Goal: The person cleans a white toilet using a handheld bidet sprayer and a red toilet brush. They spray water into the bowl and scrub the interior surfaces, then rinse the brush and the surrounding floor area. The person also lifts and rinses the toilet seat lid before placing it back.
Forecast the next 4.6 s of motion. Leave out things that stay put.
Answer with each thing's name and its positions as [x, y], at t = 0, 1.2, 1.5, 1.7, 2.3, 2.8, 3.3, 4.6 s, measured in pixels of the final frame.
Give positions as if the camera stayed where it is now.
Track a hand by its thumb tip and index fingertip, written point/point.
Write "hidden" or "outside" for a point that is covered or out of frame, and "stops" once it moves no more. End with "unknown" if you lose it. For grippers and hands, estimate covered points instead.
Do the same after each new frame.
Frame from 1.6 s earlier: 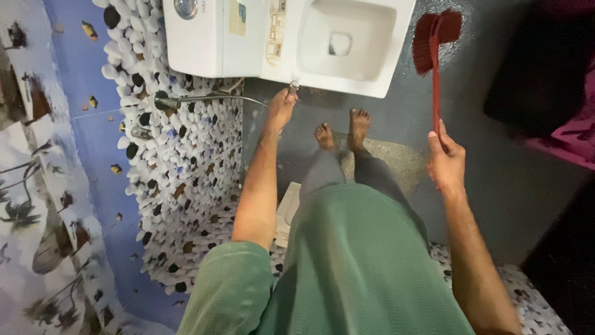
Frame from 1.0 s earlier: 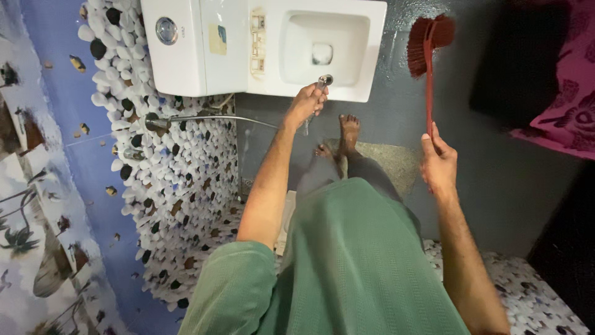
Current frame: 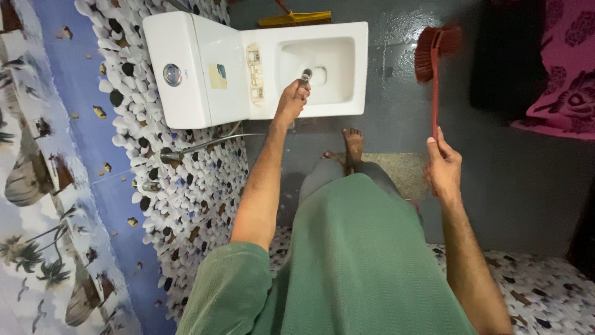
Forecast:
chrome handheld bidet sprayer: [304, 79] [298, 94] [313, 86] [307, 73] [268, 93] [266, 126] [247, 134] [224, 110]
red toilet brush: [435, 87] [433, 90] [446, 97] [446, 99] [411, 91] [359, 92] [283, 100] [270, 95]
left hand: [303, 89]/[309, 91] [298, 95]/[304, 101] [313, 86]/[320, 93] [307, 75]/[314, 82] [271, 100]/[275, 102] [273, 134]/[275, 130] [249, 143]/[250, 132] [226, 118]/[233, 117]
right hand: [430, 142]/[436, 129] [427, 143]/[434, 130] [436, 150]/[444, 138] [436, 152]/[445, 140] [412, 143]/[419, 129] [374, 142]/[379, 125] [312, 142]/[318, 133] [290, 137]/[301, 134]

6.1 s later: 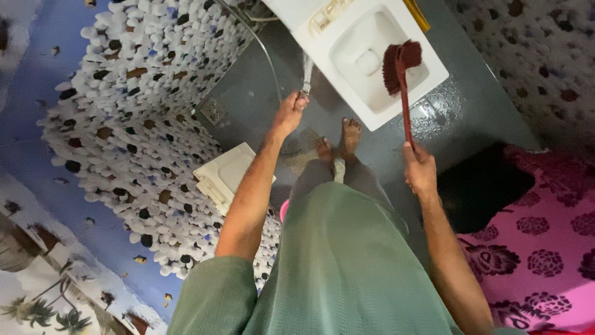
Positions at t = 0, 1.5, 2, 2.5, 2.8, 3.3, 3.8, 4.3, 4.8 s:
chrome handheld bidet sprayer: [303, 94] [332, 119] [339, 93] [349, 107] [359, 113] [330, 73] [321, 58] [340, 68] [355, 82]
red toilet brush: [403, 97] [439, 209] [442, 170] [426, 108] [401, 63] [372, 7] outside [417, 5] [441, 31]
left hand: [303, 98]/[304, 102] [329, 123]/[330, 127] [334, 103]/[339, 104] [347, 118]/[349, 113] [351, 108]/[361, 101] [324, 60]/[332, 52] outside outside outside
right hand: [406, 145]/[404, 143] [418, 247]/[414, 240] [422, 217]/[420, 210] [398, 162]/[404, 167] [356, 130]/[367, 122] [320, 88]/[338, 80] [313, 69]/[331, 62] [331, 76]/[348, 76] [344, 88]/[365, 88]

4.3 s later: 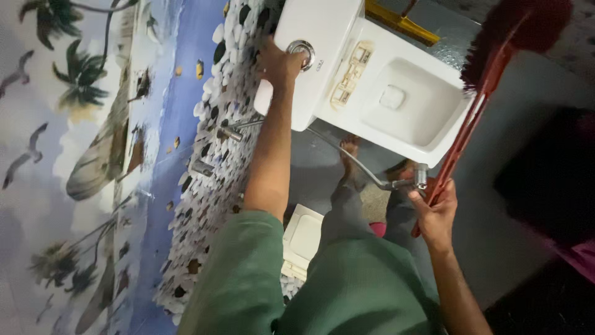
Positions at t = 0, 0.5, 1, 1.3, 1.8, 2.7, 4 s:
chrome handheld bidet sprayer: [415, 180] [433, 185] [432, 195] [433, 197] [432, 199] [427, 211] [382, 196]
red toilet brush: [477, 102] [513, 115] [504, 130] [505, 133] [501, 137] [495, 147] [427, 114]
left hand: [303, 58]/[270, 39] [300, 56]/[267, 37] [299, 57]/[266, 36] [299, 55]/[266, 35] [299, 55]/[265, 33] [297, 50]/[267, 31] [382, 122]/[382, 130]
right hand: [411, 192]/[426, 184] [425, 195]/[446, 186] [426, 206]/[443, 198] [426, 205]/[443, 197] [426, 209]/[443, 204] [420, 219]/[440, 215] [378, 203]/[400, 193]

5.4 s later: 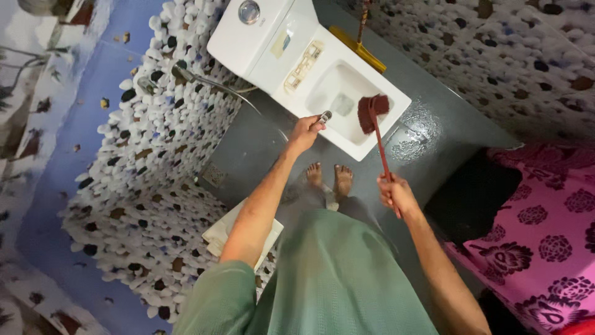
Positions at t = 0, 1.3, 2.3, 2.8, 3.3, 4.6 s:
chrome handheld bidet sprayer: [322, 119] [330, 130] [341, 126] [346, 125] [349, 127] [340, 127]
red toilet brush: [378, 138] [345, 102] [348, 100] [349, 114] [354, 116] [362, 124]
left hand: [322, 123]/[325, 121] [324, 137]/[329, 134] [331, 136]/[338, 133] [337, 135]/[342, 135] [341, 136]/[350, 129] [336, 134]/[341, 133]
right hand: [379, 181]/[379, 179] [336, 111]/[334, 113] [343, 113]/[342, 113] [355, 118]/[357, 111] [356, 113]/[357, 116] [393, 134]/[385, 127]

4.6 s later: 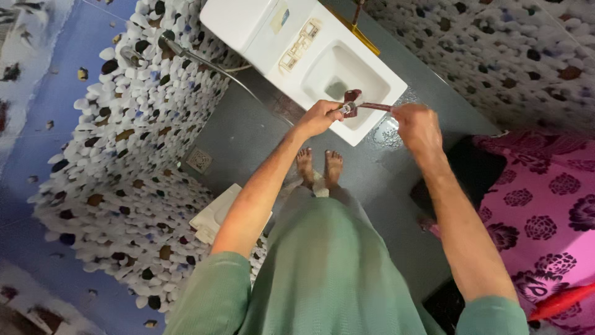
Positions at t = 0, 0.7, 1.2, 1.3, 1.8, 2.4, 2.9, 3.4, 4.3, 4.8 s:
chrome handheld bidet sprayer: [344, 109] [337, 111] [327, 115] [324, 113] [314, 99] [337, 109] [301, 89] [300, 95] [291, 100] [267, 95]
red toilet brush: [370, 106] [391, 116] [385, 140] [386, 146] [387, 154] [377, 155] [392, 149] [378, 133] [359, 125] [352, 127]
left hand: [340, 116]/[344, 116] [334, 119]/[337, 116] [324, 122]/[328, 120] [321, 120]/[324, 118] [313, 107]/[317, 100] [332, 116]/[336, 103] [303, 96]/[300, 81] [302, 103]/[302, 93] [293, 111]/[291, 97] [269, 102]/[268, 91]
right hand: [402, 117]/[393, 110] [435, 126]/[437, 122] [414, 148]/[414, 150] [412, 153]/[414, 152] [416, 170]/[411, 173] [389, 179]/[391, 192] [403, 181]/[406, 192] [397, 170]/[397, 175] [377, 167]/[380, 170] [364, 167]/[368, 171]

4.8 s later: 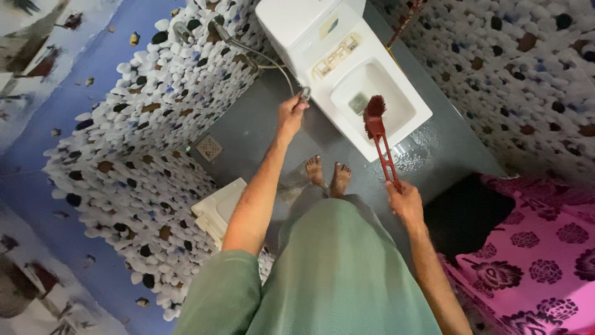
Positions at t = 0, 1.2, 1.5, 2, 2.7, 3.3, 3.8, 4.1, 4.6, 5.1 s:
chrome handheld bidet sprayer: [303, 96] [306, 123] [323, 122] [351, 152] [346, 185] [342, 191] [333, 199] [298, 231] [268, 267] [264, 244]
red toilet brush: [381, 142] [411, 72] [415, 68] [409, 99] [393, 129] [391, 147] [381, 146] [339, 186] [278, 217] [218, 216]
left hand: [304, 104]/[305, 92] [305, 131]/[307, 131] [323, 131]/[323, 123] [353, 159]/[348, 145] [346, 196]/[344, 180] [342, 200]/[339, 184] [335, 204]/[331, 192] [295, 229]/[299, 222] [270, 264]/[267, 259] [263, 246]/[260, 237]
right hand: [387, 183]/[389, 187] [414, 137]/[414, 139] [436, 115]/[435, 113] [435, 136]/[438, 126] [408, 173]/[413, 163] [406, 181]/[411, 174] [408, 189]/[406, 193] [380, 216]/[377, 208] [331, 231]/[332, 226] [264, 214]/[267, 210]

